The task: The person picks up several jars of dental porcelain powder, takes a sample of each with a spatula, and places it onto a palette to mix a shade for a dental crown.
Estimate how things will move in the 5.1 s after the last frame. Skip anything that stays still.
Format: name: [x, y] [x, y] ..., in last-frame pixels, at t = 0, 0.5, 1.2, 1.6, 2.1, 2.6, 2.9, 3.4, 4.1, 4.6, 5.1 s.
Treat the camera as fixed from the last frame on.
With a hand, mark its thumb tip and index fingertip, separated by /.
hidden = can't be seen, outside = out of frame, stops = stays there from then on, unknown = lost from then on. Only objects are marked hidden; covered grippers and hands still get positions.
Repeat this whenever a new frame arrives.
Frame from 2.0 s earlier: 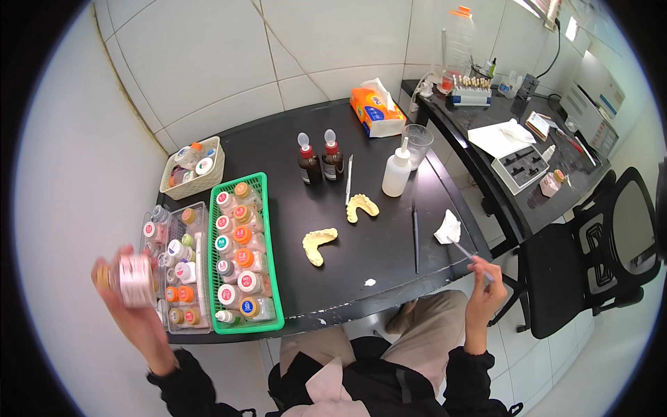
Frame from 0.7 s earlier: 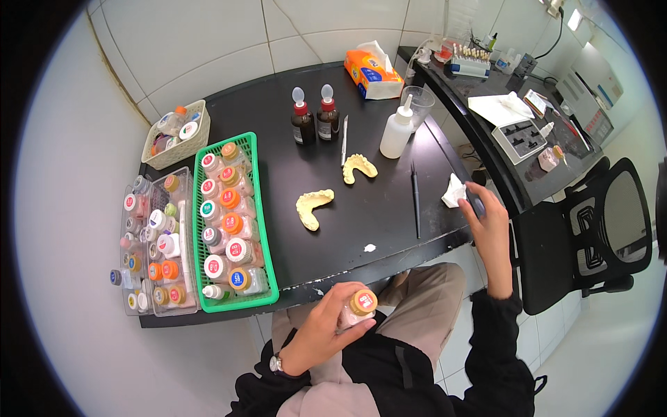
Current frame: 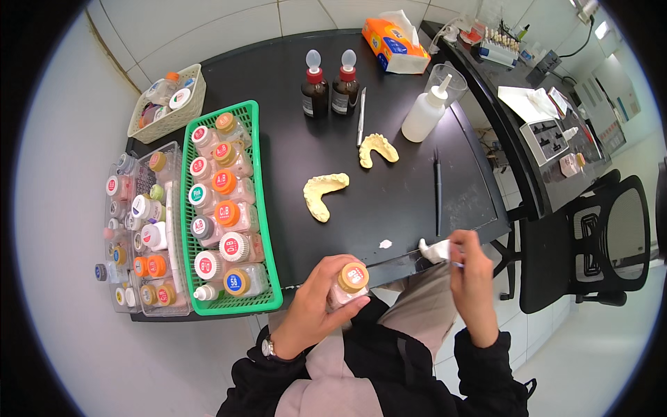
lavender spatula: [456, 264] [442, 278] [434, 270] [428, 270] [427, 269] [423, 267] [420, 270] [423, 267] [439, 237] [437, 241] [428, 258]
crumpled white tissue: [435, 250] [421, 250] [401, 241] [397, 239] [396, 238] [391, 239] [389, 242] [393, 238] [410, 226] [414, 221] [395, 239]
right hand: [454, 245]/[455, 239] [426, 260]/[432, 250] [411, 249]/[409, 237] [408, 251]/[404, 238] [408, 250]/[403, 237] [408, 251]/[400, 239] [408, 259]/[397, 239] [407, 252]/[401, 236] [419, 230]/[420, 222] [422, 227]/[424, 214] [404, 247]/[407, 237]

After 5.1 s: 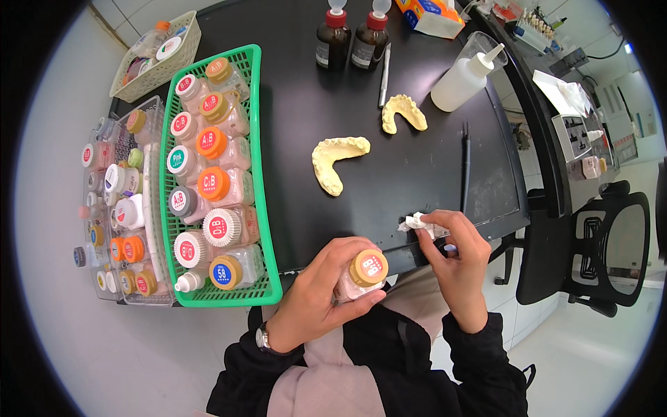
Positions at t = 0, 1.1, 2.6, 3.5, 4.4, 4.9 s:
lavender spatula: [450, 247] [447, 245] [481, 230] [455, 235] [444, 220] [441, 222]
crumpled white tissue: [419, 223] [415, 224] [454, 213] [431, 225] [424, 221] [421, 224]
right hand: [423, 231]/[429, 220] [421, 233]/[427, 222] [463, 208]/[454, 196] [423, 224]/[426, 217] stops

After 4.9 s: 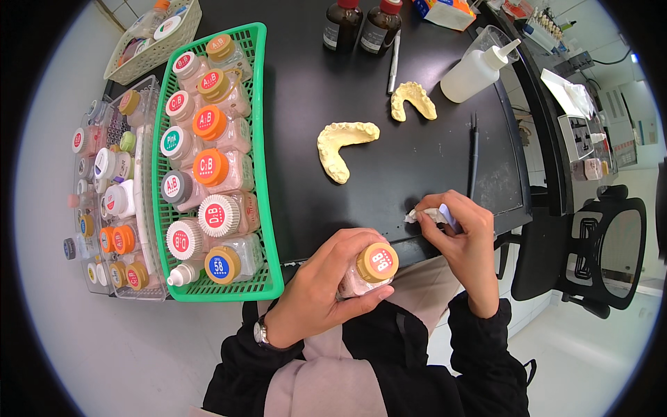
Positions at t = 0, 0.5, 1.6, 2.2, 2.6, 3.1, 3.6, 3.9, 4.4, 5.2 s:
square powder jar with gold flip cap: [371, 269] [371, 269] hidden [371, 269] [371, 269] [371, 269] [371, 269] [363, 269] [354, 264] [354, 263]
lavender spatula: [447, 215] [451, 214] [447, 215] [460, 213] [447, 215] [451, 212] [494, 205] [514, 240] [454, 246] [444, 253]
crumpled white tissue: [428, 216] [430, 215] [427, 216] [439, 212] [426, 216] [431, 213] [474, 193] [462, 193] stops
right hand: [425, 218]/[427, 209] [427, 215]/[429, 209] [424, 218]/[427, 212] [432, 213]/[436, 207] [425, 218]/[428, 211] [428, 215]/[431, 209] [463, 193]/[467, 188] [558, 233]/[523, 207] [478, 256]/[464, 245] [466, 265]/[457, 252]

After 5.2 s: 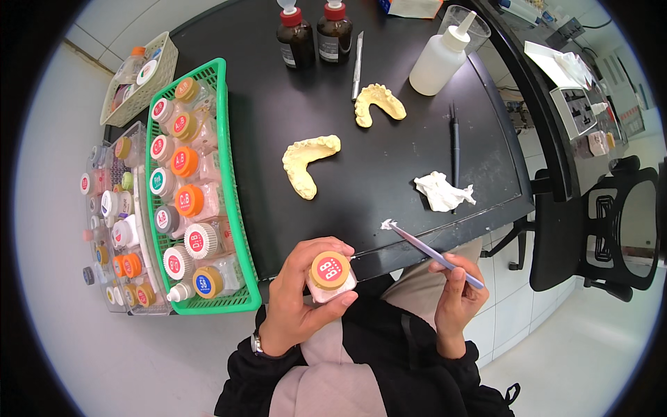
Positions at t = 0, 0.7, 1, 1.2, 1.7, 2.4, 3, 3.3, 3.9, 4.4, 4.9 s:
square powder jar with gold flip cap: [331, 274] [331, 274] [329, 290] [324, 285] [330, 280] [337, 275] [350, 295] [364, 294] [336, 282] [351, 288] [380, 292]
lavender spatula: [436, 255] [437, 253] [436, 251] [433, 248] [435, 248] [476, 274] [415, 298] [432, 272] [481, 236] [516, 238] [477, 250]
right hand: [459, 267]/[450, 253] [460, 266]/[450, 252] [459, 263]/[447, 250] [458, 260]/[445, 246] [459, 258]/[446, 245] [484, 281]/[467, 264] [372, 307]/[376, 266] [400, 266]/[404, 251] [469, 247]/[479, 227] [503, 265]/[490, 237] [445, 270]/[430, 245]

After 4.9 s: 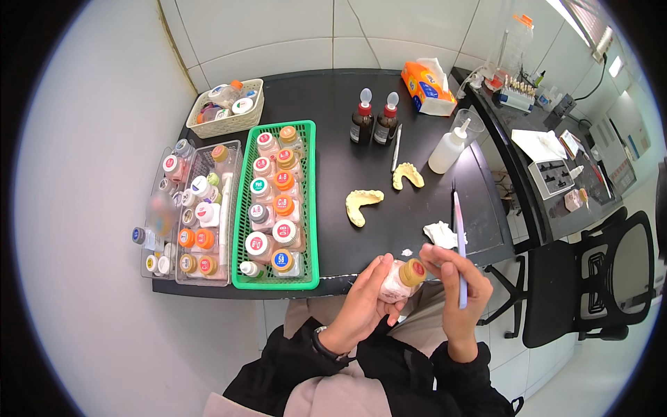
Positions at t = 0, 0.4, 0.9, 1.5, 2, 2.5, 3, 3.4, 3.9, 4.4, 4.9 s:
square powder jar with gold flip cap: [401, 280] [395, 288] [179, 177] [208, 154] [206, 157] [205, 160] stops
lavender spatula: [461, 250] [442, 275] [483, 255] [499, 250] [501, 239] [507, 252] [513, 251] [513, 241] [490, 248] [411, 235] [469, 248]
clear screw-top jar of pink powder: [175, 168] [175, 168] [175, 168] [175, 168] [175, 168] [175, 168] [176, 170] [177, 171] [160, 170] [364, 304] [396, 298]
white screw lid with red label: [171, 163] [171, 163] [171, 163] [171, 163] [171, 163] [171, 163] [174, 164] [176, 164] [153, 151] [390, 291] [415, 299]
left hand: [382, 255]/[403, 268] [383, 268]/[399, 278] [191, 189]/[184, 167] [209, 166]/[204, 147] [219, 169]/[213, 156] [236, 183]/[225, 168] [198, 146]/[195, 146] [179, 185]/[172, 157] [166, 164]/[174, 145] [383, 318]/[372, 275] [406, 315]/[404, 273]
right hand: [442, 264]/[433, 248] [412, 294]/[410, 280] [486, 286]/[461, 262] [506, 272]/[478, 251] [508, 260]/[482, 241] [512, 273]/[489, 253] [518, 279]/[494, 260] [525, 281]/[495, 260] [479, 266]/[460, 258] [365, 296]/[387, 280] [422, 314]/[430, 276]

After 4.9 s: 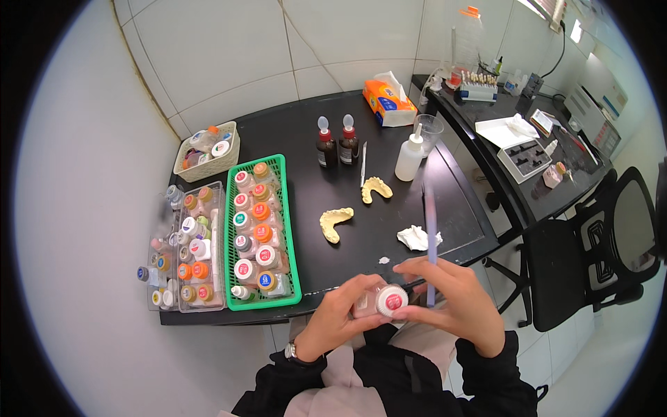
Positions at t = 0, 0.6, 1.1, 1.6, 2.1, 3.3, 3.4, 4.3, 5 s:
lavender spatula: [431, 245] [441, 223] [454, 277] [409, 286] [412, 284] [408, 293] stops
clear screw-top jar of pink powder: [375, 303] [358, 274] [354, 273] [371, 283] [377, 284] [376, 285] [375, 285] [340, 260] [341, 260]
white screw lid with red label: [392, 301] [421, 251] stops
left hand: [388, 318]/[380, 279] [364, 292]/[361, 254] [353, 287]/[356, 248] [371, 299]/[371, 261] [374, 300]/[375, 263] [371, 298]/[379, 268] [371, 298]/[378, 267] [341, 268]/[340, 245] [341, 268]/[341, 245]
right hand: [395, 313]/[398, 277] [421, 260]/[428, 238] [477, 286]/[461, 274] [407, 279]/[419, 284] [411, 277]/[423, 283] [410, 285]/[422, 290] [414, 285]/[426, 290] [413, 301]/[414, 287] [413, 303]/[414, 290]

